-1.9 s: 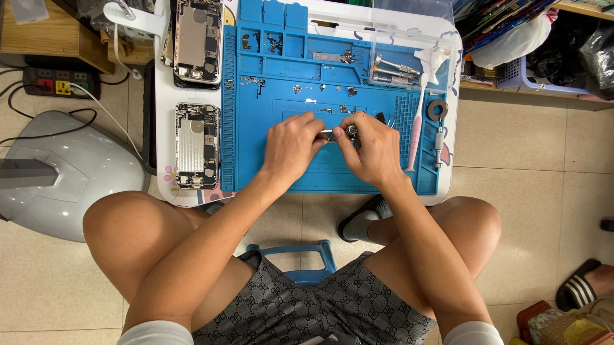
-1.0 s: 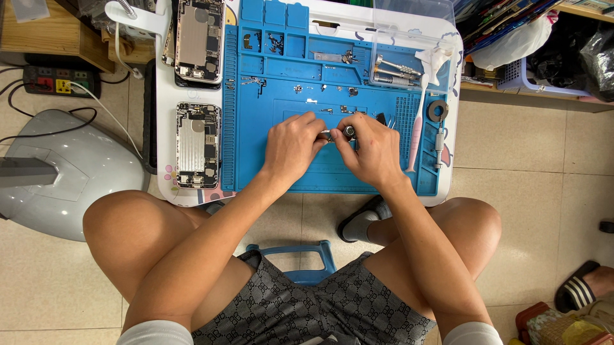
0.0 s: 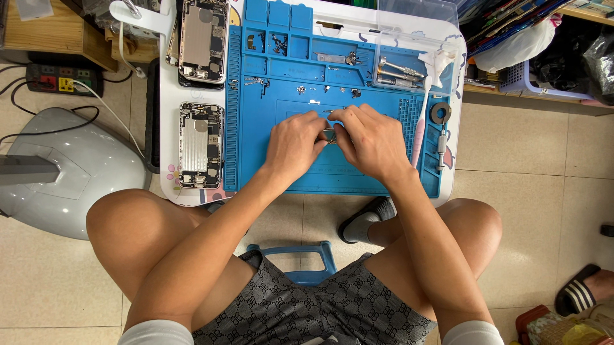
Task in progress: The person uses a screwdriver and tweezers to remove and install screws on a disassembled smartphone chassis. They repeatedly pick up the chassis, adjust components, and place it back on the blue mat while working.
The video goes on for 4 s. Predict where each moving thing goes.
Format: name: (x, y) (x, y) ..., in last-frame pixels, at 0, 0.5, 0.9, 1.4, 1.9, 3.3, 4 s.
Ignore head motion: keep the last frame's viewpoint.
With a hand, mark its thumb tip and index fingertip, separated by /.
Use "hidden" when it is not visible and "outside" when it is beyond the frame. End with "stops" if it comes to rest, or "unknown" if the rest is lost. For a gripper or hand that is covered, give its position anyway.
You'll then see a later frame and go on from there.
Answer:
left hand: (322, 143)/(321, 135) (322, 142)/(320, 138) (322, 140)/(319, 138) (321, 142)/(320, 135) (322, 141)/(320, 137) (304, 150)/(316, 142) (305, 157)/(317, 146)
right hand: (338, 122)/(333, 119) (337, 120)/(333, 109) (336, 117)/(331, 108) (333, 115)/(330, 104) (337, 115)/(330, 105) (337, 115)/(332, 110) (334, 121)/(334, 118)

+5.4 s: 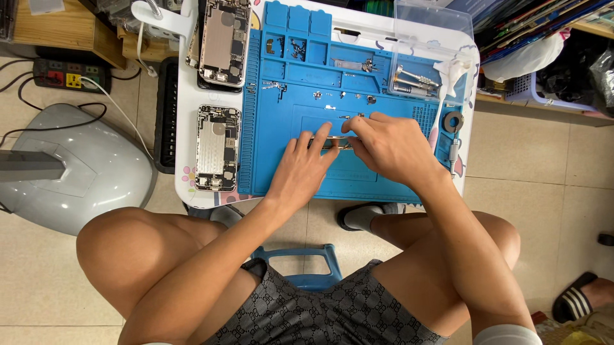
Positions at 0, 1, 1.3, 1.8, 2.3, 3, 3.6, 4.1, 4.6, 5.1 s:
blue metal precision screwdriver: hidden hidden hidden hidden hidden (435, 138) (473, 156) (458, 154) (454, 150) (454, 150)
curved metal tweezers: hidden hidden hidden hidden hidden (401, 154) (401, 154) (401, 154) (401, 154) (411, 138)
narrow phone logic board with metal shield: (341, 144) (341, 143) (341, 143) (340, 144) (344, 143) (352, 143) stops
right hand: (352, 136)/(353, 133) (351, 134)/(356, 134) (358, 131)/(361, 133) (360, 131)/(360, 134) (361, 137)/(361, 133) (429, 135)/(422, 127) (467, 151)/(471, 146) (449, 157)/(456, 150) (410, 147)/(412, 143) (405, 148)/(398, 147)

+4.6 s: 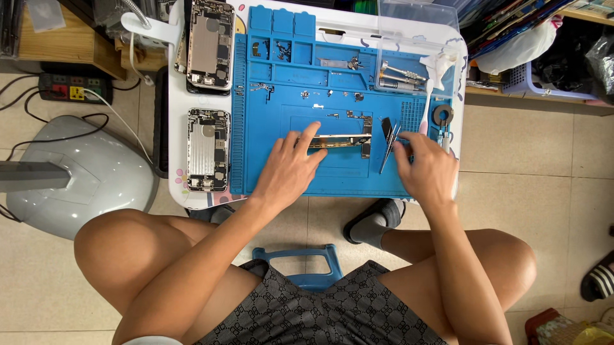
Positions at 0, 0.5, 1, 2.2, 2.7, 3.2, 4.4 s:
curved metal tweezers: (390, 148) (398, 133) (417, 94) (380, 87) (379, 87) (379, 86) (367, 109)
left hand: (314, 161)/(321, 153) (316, 159)/(321, 149) (319, 157)/(320, 151) (320, 157)/(322, 150) (320, 156)/(322, 149) (320, 158)/(321, 149) (324, 153)/(323, 140)
right hand: (398, 142)/(400, 138) (393, 143)/(386, 142) (406, 93)/(400, 96) (374, 83)/(373, 83) (373, 83)/(372, 83) (374, 82)/(372, 81) (363, 105)/(355, 105)

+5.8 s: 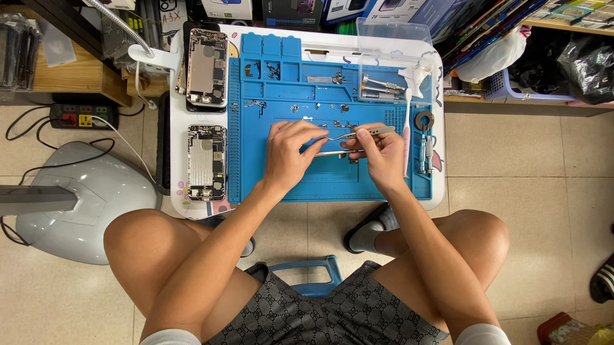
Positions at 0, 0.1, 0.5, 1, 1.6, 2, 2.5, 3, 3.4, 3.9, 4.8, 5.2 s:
blue metal precision screwdriver: (422, 153) (422, 153) (422, 153) (422, 153) (422, 153) (422, 153) (424, 150) (430, 149) (389, 126) (364, 125) stops
curved metal tweezers: (361, 133) (361, 133) (363, 135) (405, 133) (377, 153) (374, 153) (374, 153) (374, 153) (374, 153) hidden hidden hidden
right hand: (359, 131)/(354, 132) (359, 131)/(353, 132) (361, 132)/(355, 132) (401, 130)/(398, 128) (381, 157)/(373, 148) (390, 157)/(376, 150) (424, 152)/(432, 159) (428, 157)/(436, 166) (400, 125)/(397, 124) (371, 122)/(376, 123) stops

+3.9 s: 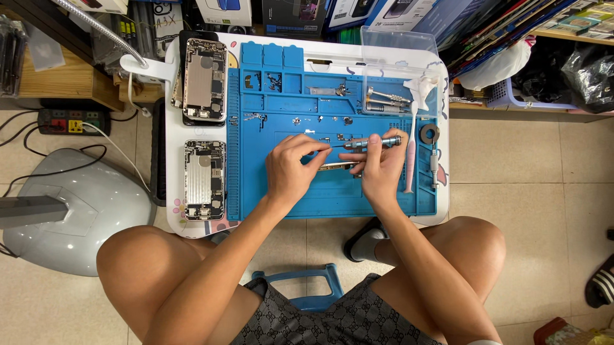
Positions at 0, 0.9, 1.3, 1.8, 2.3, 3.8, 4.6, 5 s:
blue metal precision screwdriver: (369, 143) (367, 145) (365, 144) (364, 144) (366, 144) (365, 141) (357, 156) (344, 155)
left hand: (325, 146)/(329, 146) (325, 149)/(330, 148) (324, 147)/(329, 145) (325, 148)/(330, 146) (325, 147)/(331, 146) (317, 161)/(316, 150) (309, 168)/(319, 158) (310, 168)/(318, 157)
right hand: (377, 140)/(382, 141) (376, 141)/(381, 142) (374, 141)/(380, 141) (374, 140)/(381, 140) (375, 139)/(381, 140) (377, 133)/(381, 134) (348, 147)/(352, 158) (333, 147)/(338, 155)

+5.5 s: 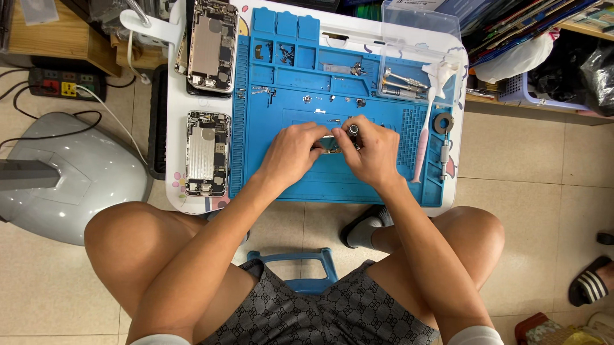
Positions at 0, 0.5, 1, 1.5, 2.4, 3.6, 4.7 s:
left hand: (319, 149)/(328, 135) (319, 149)/(329, 136) (319, 149)/(327, 136) (319, 150)/(327, 139) (319, 154)/(324, 141) (321, 150)/(319, 150) (317, 153)/(317, 148)
right hand: (337, 127)/(344, 133) (336, 128)/(343, 134) (336, 127)/(344, 134) (335, 127)/(342, 134) (333, 131)/(336, 137) (336, 131)/(329, 130) (333, 129)/(332, 126)

